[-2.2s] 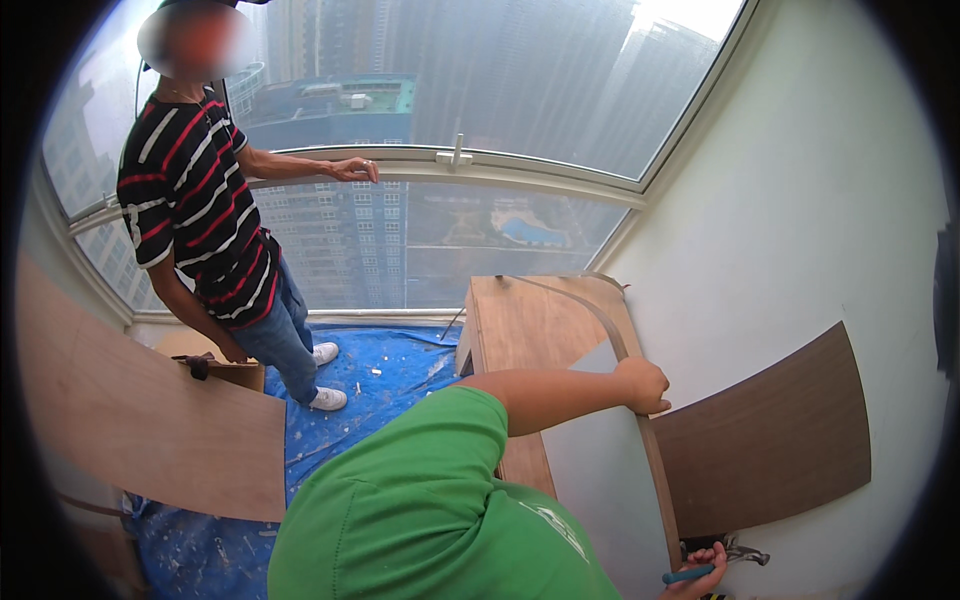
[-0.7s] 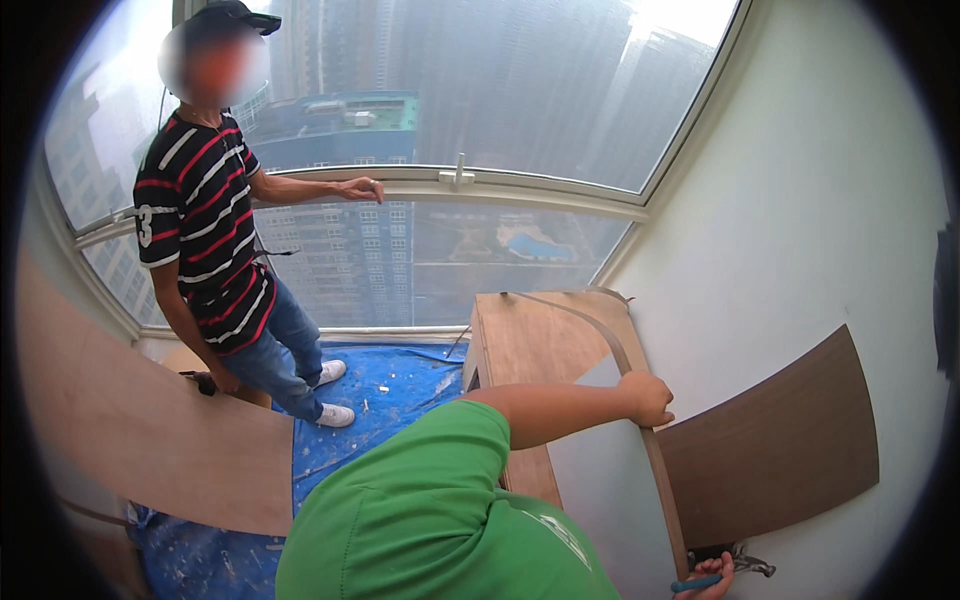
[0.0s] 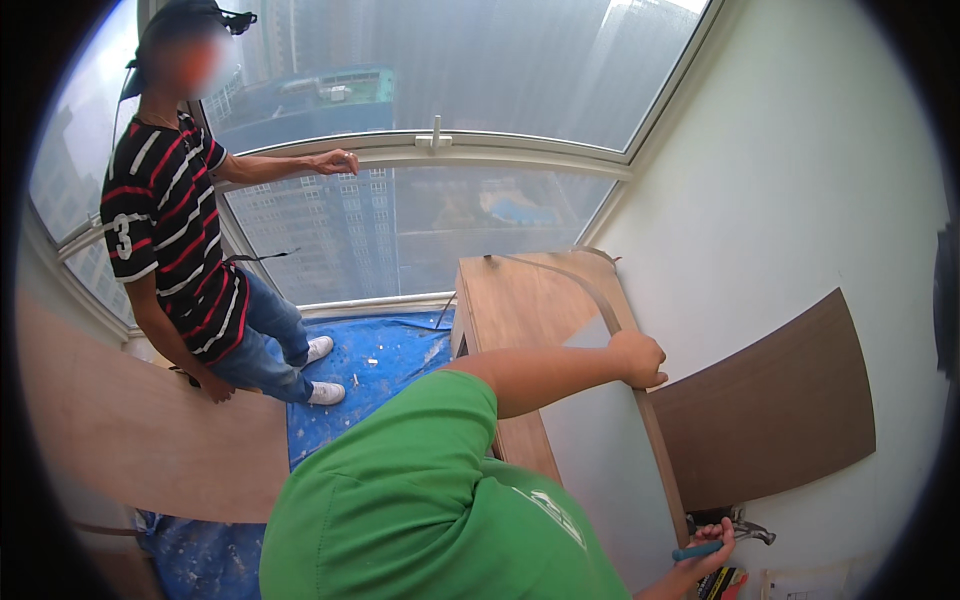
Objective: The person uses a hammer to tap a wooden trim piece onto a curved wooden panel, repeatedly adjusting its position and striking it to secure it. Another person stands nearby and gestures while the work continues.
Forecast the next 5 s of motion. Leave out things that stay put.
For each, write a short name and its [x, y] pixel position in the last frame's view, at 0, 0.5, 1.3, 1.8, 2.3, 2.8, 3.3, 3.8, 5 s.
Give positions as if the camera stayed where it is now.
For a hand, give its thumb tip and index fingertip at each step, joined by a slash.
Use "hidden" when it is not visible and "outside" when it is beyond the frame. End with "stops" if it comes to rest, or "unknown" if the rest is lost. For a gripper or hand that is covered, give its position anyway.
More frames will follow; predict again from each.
left hand: [661, 378]/[646, 371] [662, 376]/[646, 370] [664, 378]/[648, 371] [667, 366]/[654, 366] [673, 364]/[657, 364] [681, 369]/[652, 373] [677, 373]/[650, 371] [674, 376]/[650, 372] [668, 377]/[650, 371]

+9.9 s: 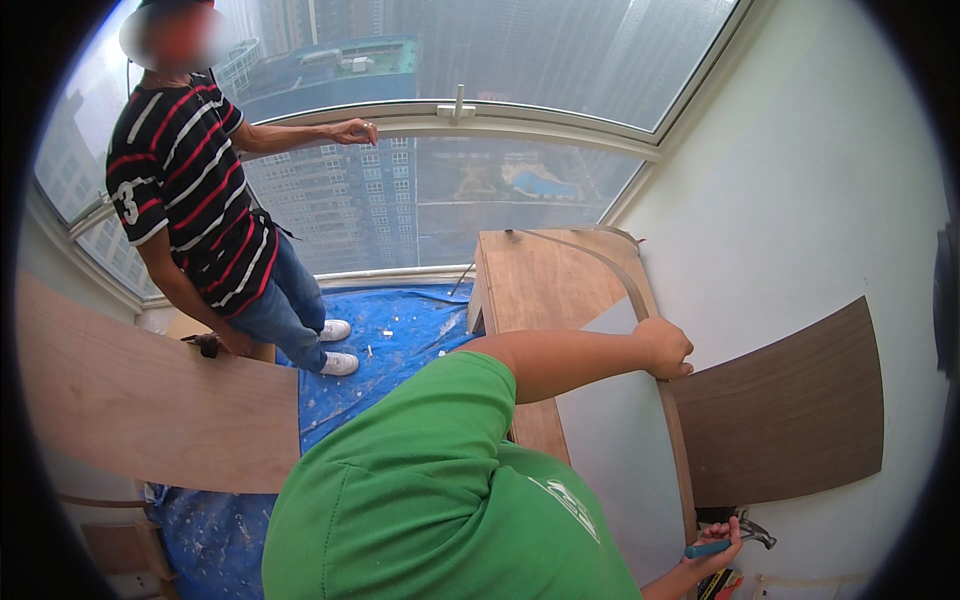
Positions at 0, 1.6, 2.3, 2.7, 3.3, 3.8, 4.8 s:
left hand: [687, 368]/[670, 359] [686, 367]/[671, 359] [684, 367]/[668, 359] [686, 367]/[669, 359] [686, 367]/[669, 358] [686, 367]/[670, 358] [656, 408]/[647, 378]

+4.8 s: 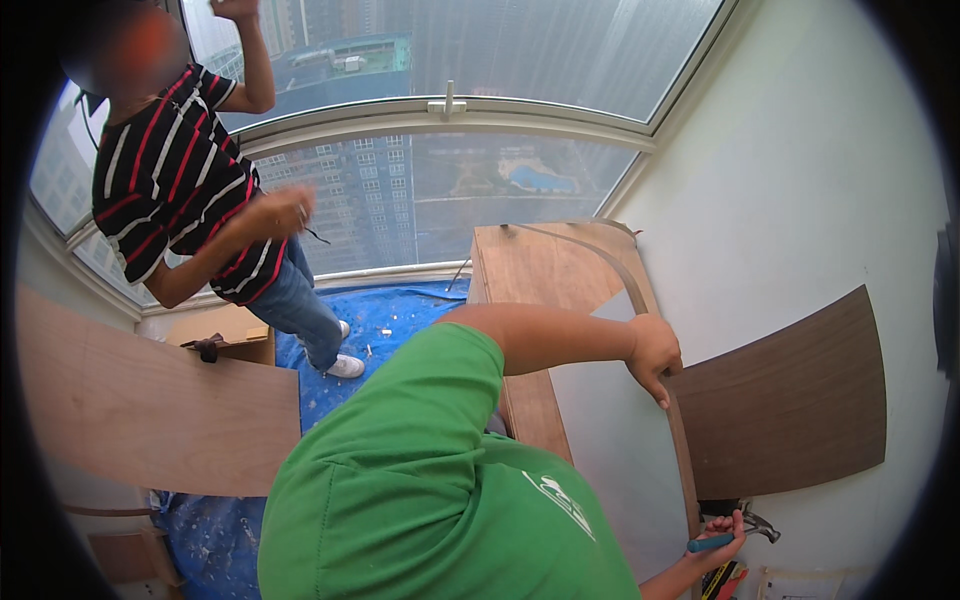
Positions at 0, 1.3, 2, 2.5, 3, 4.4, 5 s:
claw hammer with teal handle: [738, 532] [720, 544] [721, 555] [718, 550] [716, 546] stops
white panel with wood trim strip: [624, 441] [622, 461] stops
left hand: [660, 403]/[650, 372] [603, 457]/[587, 446] unknown
right hand: [744, 527]/[738, 510] [734, 534]/[731, 520] [727, 544]/[726, 532] [724, 539]/[726, 528] [728, 537]/[727, 525] stops

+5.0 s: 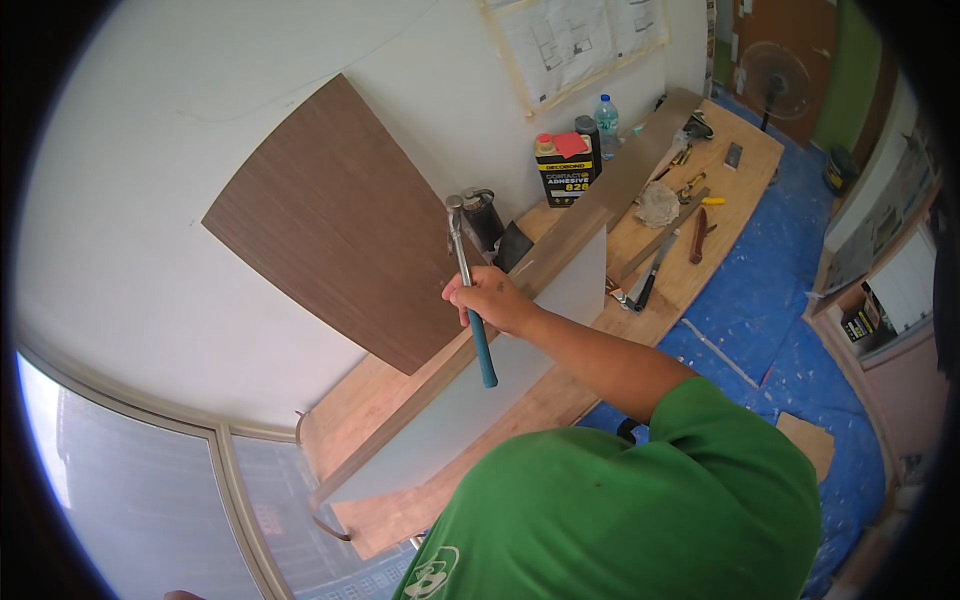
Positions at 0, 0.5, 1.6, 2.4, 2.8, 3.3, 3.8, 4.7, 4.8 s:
claw hammer with teal handle: [470, 294] [467, 291] [521, 245] [426, 266] [433, 310] [427, 323] [428, 327] stops
white panel with wood trim strip: [468, 375] [468, 375] [476, 383] [448, 406] [444, 410] [437, 417] [440, 417] [436, 428] [436, 430]
left hand: [203, 491]/[216, 475] [194, 511]/[205, 489] [398, 385]/[385, 386] [338, 403]/[356, 414] [348, 402]/[355, 415] stops
right hand: [454, 296]/[447, 299] [454, 296]/[446, 301] [507, 251]/[496, 258] [412, 276]/[405, 278] [408, 310]/[420, 321] [406, 325]/[422, 328] [406, 328]/[417, 335] [412, 342]/[422, 336] [411, 341]/[423, 336]

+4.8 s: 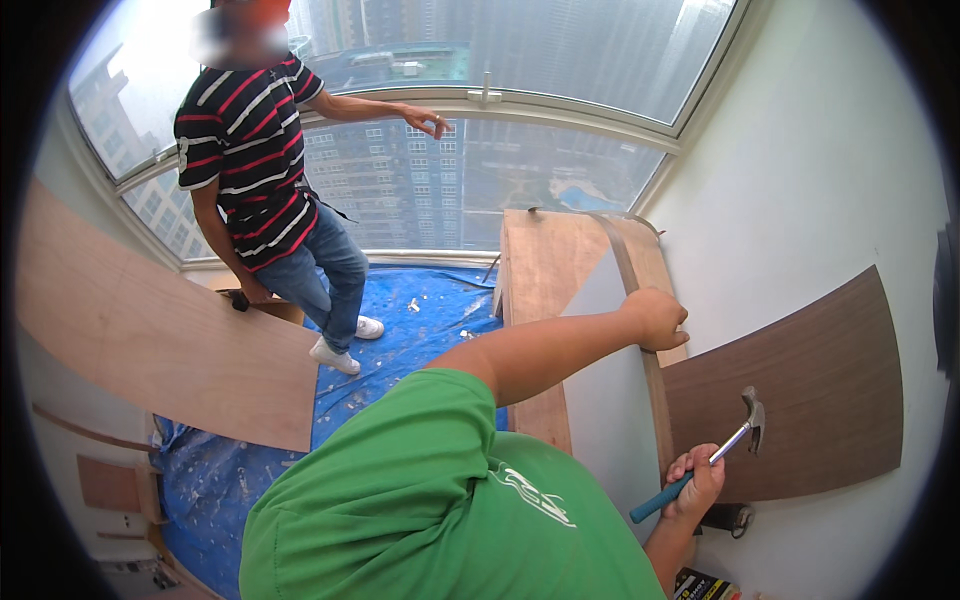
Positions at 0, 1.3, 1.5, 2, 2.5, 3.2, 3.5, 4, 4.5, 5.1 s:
claw hammer with teal handle: [703, 466] [704, 466] [706, 465] [704, 466] [706, 463] [700, 459] [697, 465] [704, 532] [673, 570] outside
white panel with wood trim strip: [615, 400] [631, 407] [633, 408] [625, 404] [625, 396] [636, 418] [635, 418] [633, 428] [618, 451] [600, 475]
left hand: [682, 338]/[670, 326] [658, 299]/[649, 287] [637, 267]/[622, 231] [624, 248]/[618, 258] [620, 237]/[611, 257] [671, 305]/[669, 284] [669, 318]/[646, 314] [654, 343]/[636, 332] [611, 396]/[638, 382] [598, 398]/[628, 402]
right hand: [708, 444]/[704, 455] [710, 448]/[696, 461] [711, 448]/[696, 460] [709, 449]/[693, 462] [710, 447]/[690, 458] [700, 446]/[681, 452] [698, 453]/[682, 453] [702, 526]/[692, 522] [677, 562]/[669, 559] outside

